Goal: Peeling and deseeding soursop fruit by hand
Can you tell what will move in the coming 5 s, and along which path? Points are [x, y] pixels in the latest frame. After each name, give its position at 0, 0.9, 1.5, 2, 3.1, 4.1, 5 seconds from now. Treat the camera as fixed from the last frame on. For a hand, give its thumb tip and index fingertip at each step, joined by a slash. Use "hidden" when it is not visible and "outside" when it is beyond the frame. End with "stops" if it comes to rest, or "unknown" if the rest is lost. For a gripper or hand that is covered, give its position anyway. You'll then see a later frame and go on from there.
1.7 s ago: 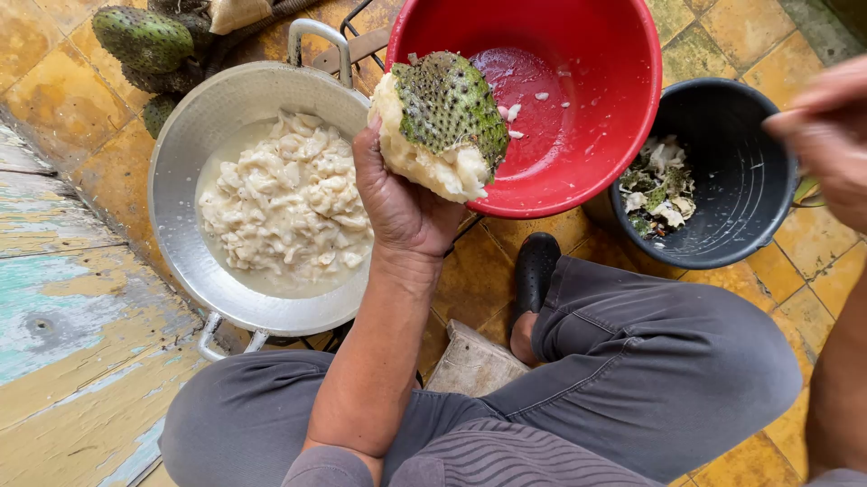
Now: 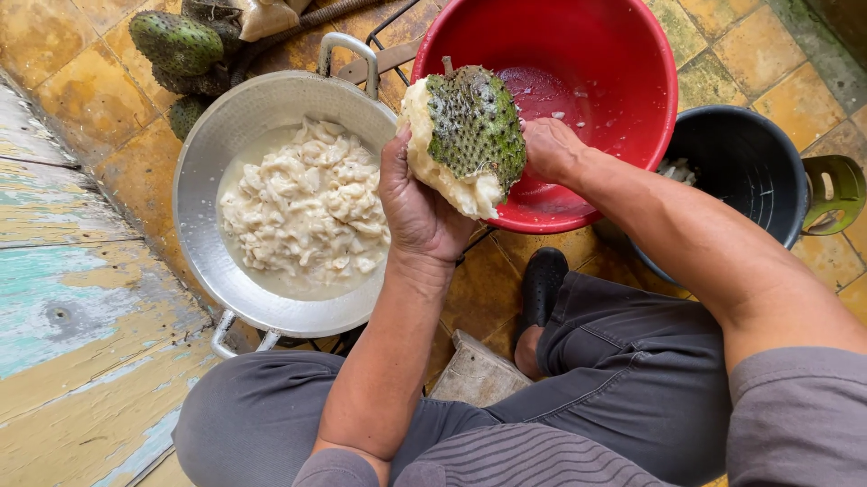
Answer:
partly peeled soursop: [463, 139] [479, 133] [494, 135] [485, 139] [502, 159] [499, 146] [538, 135]
left hand: [408, 122]/[442, 104] [430, 127]/[464, 96] [434, 123]/[478, 93] [431, 123]/[476, 99] [450, 125]/[500, 117] [450, 133]/[517, 96] [473, 142]/[494, 91]
right hand: [526, 140]/[534, 151] [718, 226]/[711, 218] [647, 164]/[646, 151] [534, 176]/[531, 161] [603, 132]/[613, 120] [621, 160]/[623, 133] [581, 172]/[609, 96]

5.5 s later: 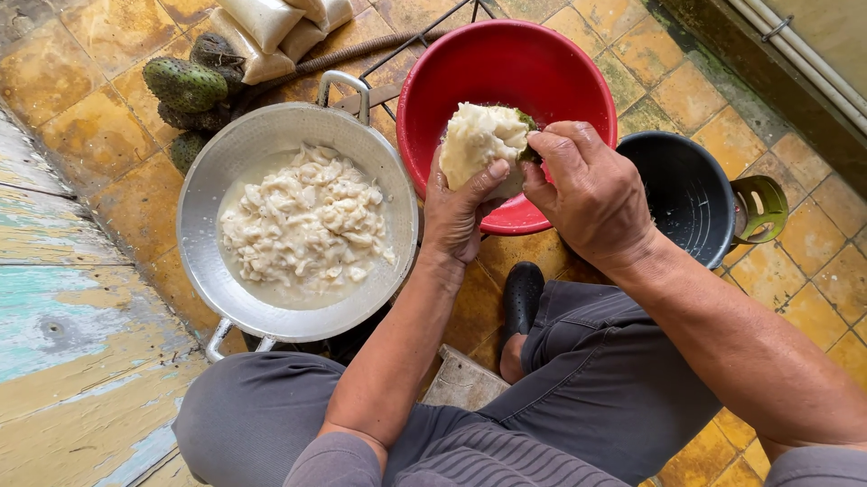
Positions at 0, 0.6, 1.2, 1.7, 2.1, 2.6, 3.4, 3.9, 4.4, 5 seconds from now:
partly peeled soursop: [485, 147] [488, 151] [493, 159] [493, 157] [485, 156] [487, 156] [503, 168] [496, 170] [491, 169] [492, 185]
long strip of soursop peel: hidden hidden hidden hidden hidden hidden [551, 144] [539, 135] [543, 137] [550, 166]
left hand: [505, 168]/[469, 134] [508, 167]/[475, 142] [497, 164]/[482, 148] [482, 156]/[495, 149] [492, 162]/[479, 146] [494, 167]/[474, 148] [480, 164]/[501, 162] [470, 187]/[495, 160] [480, 181]/[487, 156] [463, 203]/[483, 167]
right hand: [527, 154]/[531, 140] [537, 147]/[530, 149] [542, 149]/[539, 150] [534, 156]/[542, 133] [528, 154]/[533, 144] [530, 147]/[532, 149] [557, 148]/[561, 147] [553, 143]/[556, 142] [530, 158]/[538, 148] [546, 173]/[550, 171]

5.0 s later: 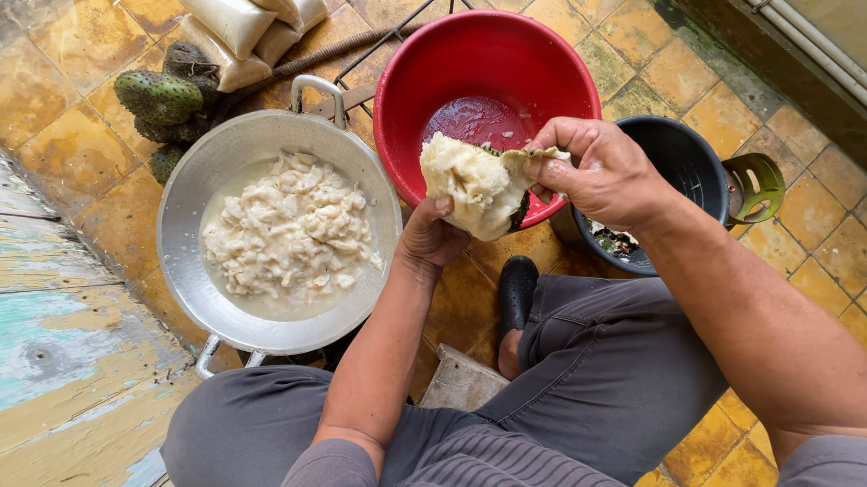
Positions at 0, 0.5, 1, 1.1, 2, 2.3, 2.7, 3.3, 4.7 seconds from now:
partly peeled soursop: [475, 184] [476, 169] [483, 175] [483, 175] [487, 152] [464, 151] [462, 141] [483, 149] [469, 140]
long strip of soursop peel: [531, 162] [535, 138] [542, 131] [548, 125] [601, 92] [635, 80] [668, 182] hidden hidden
left hand: [448, 203]/[467, 166] [445, 177]/[473, 153] [467, 194]/[474, 157] [468, 195]/[477, 157] [474, 181]/[491, 139] [452, 177]/[476, 135] [455, 160]/[469, 134] [492, 173]/[469, 137] [452, 150]/[469, 131]
right hand: [528, 170]/[531, 167] [532, 150]/[523, 117] [516, 132]/[519, 132] [522, 120]/[526, 121] [619, 68]/[620, 72] [663, 62]/[662, 54] [680, 199]/[683, 169] [523, 151]/[525, 133] [689, 181]/[697, 164]

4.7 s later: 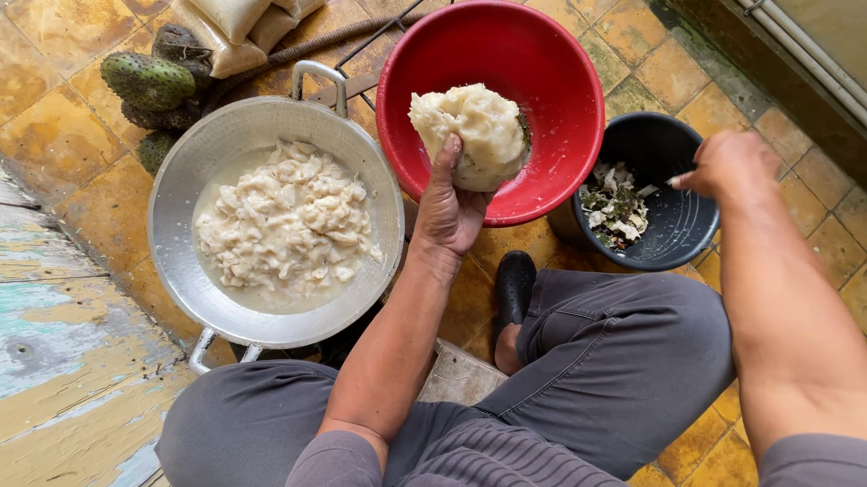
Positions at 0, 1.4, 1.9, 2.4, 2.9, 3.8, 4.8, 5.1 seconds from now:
partly peeled soursop: [471, 135] [480, 143] [479, 145] [485, 146] [468, 146] [294, 220] [215, 308] [176, 342]
small piece of soursop peel: hidden hidden hidden hidden [538, 137] [351, 183] [222, 291] [211, 317]
left hand: [455, 145]/[471, 126] [460, 152]/[460, 129] [471, 153]/[457, 123] [453, 156]/[462, 134] [449, 160]/[461, 137] [249, 256]/[291, 204] [163, 357]/[188, 293] [155, 380]/[169, 314]
right hand: [687, 182]/[695, 165] [539, 137]/[545, 136] [536, 131]/[532, 130] [546, 137]/[541, 120] [532, 148]/[527, 128] [358, 194]/[346, 187] [223, 287]/[197, 295] [215, 337]/[185, 321]

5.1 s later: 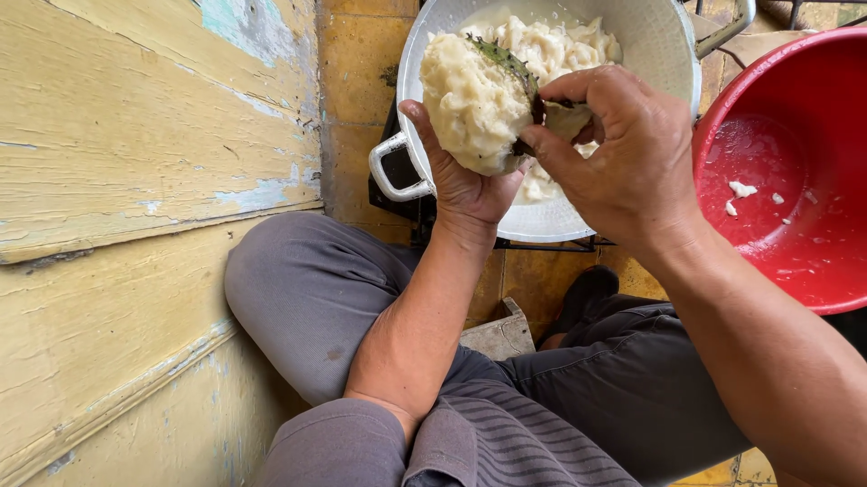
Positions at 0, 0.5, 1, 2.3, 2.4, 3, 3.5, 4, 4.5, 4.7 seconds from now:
partly peeled soursop: [478, 103] [471, 101] [493, 107] [478, 118] [483, 123] [539, 110] [715, 152] [865, 204] [805, 236] [804, 232]
small piece of soursop peel: [566, 116] [554, 115] [583, 115] [849, 97] hidden hidden hidden hidden hidden hidden
left hand: [405, 112]/[469, 71] [402, 103]/[466, 71] [416, 95]/[503, 67] [425, 76]/[511, 59] [428, 76]/[514, 62] [481, 63]/[560, 71] [678, 96]/[753, 114] [832, 186]/[856, 183] [784, 229]/[816, 224] [805, 229]/[806, 229]
right hand: [538, 134]/[548, 98] [537, 123]/[541, 107] [563, 135]/[558, 113] [843, 144]/[814, 77] unknown

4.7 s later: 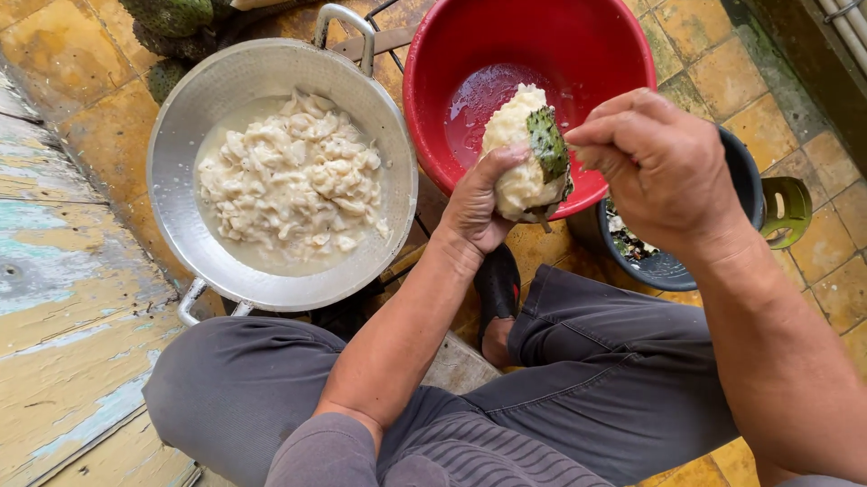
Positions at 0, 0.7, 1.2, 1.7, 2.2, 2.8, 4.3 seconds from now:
partly peeled soursop: [527, 153] [513, 151] [520, 148] [514, 147] [520, 152] [515, 146] [501, 147]
left hand: [516, 157]/[534, 144] [518, 156]/[517, 133] [523, 161]/[517, 123] [535, 162]/[496, 114] [528, 167]/[508, 124] [545, 174]/[497, 109] [509, 164]/[487, 119]
right hand: [583, 147]/[579, 140] [564, 154]/[555, 144] [581, 138]/[574, 129] [556, 146]/[551, 138] [570, 136]/[566, 135] [552, 135]/[551, 129] [538, 144]/[544, 138]

